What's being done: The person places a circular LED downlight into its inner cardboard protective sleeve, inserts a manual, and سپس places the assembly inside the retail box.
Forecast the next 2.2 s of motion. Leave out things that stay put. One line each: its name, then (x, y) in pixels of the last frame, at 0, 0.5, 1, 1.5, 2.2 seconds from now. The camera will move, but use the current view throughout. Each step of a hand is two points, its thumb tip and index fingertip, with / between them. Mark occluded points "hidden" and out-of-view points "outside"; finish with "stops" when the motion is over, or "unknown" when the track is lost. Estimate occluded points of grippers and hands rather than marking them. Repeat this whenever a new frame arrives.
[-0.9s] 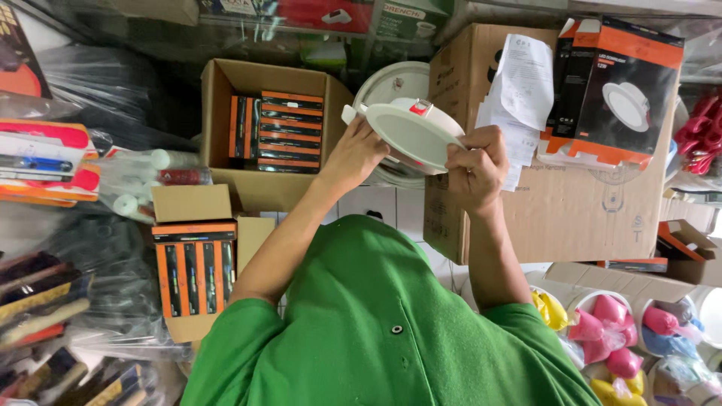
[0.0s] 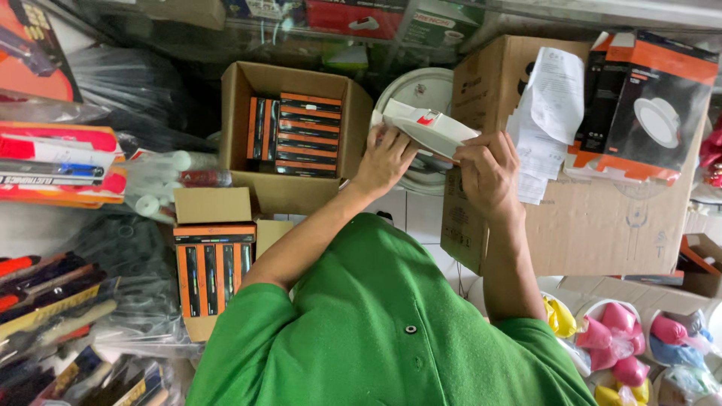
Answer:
small cardboard box with white flap: (420, 129) (416, 131) (415, 137) (420, 138) (429, 144)
right hand: (465, 152)/(462, 153) (456, 146)/(451, 133) (439, 154)/(436, 145) (429, 155)/(419, 145) (459, 170)/(458, 149)

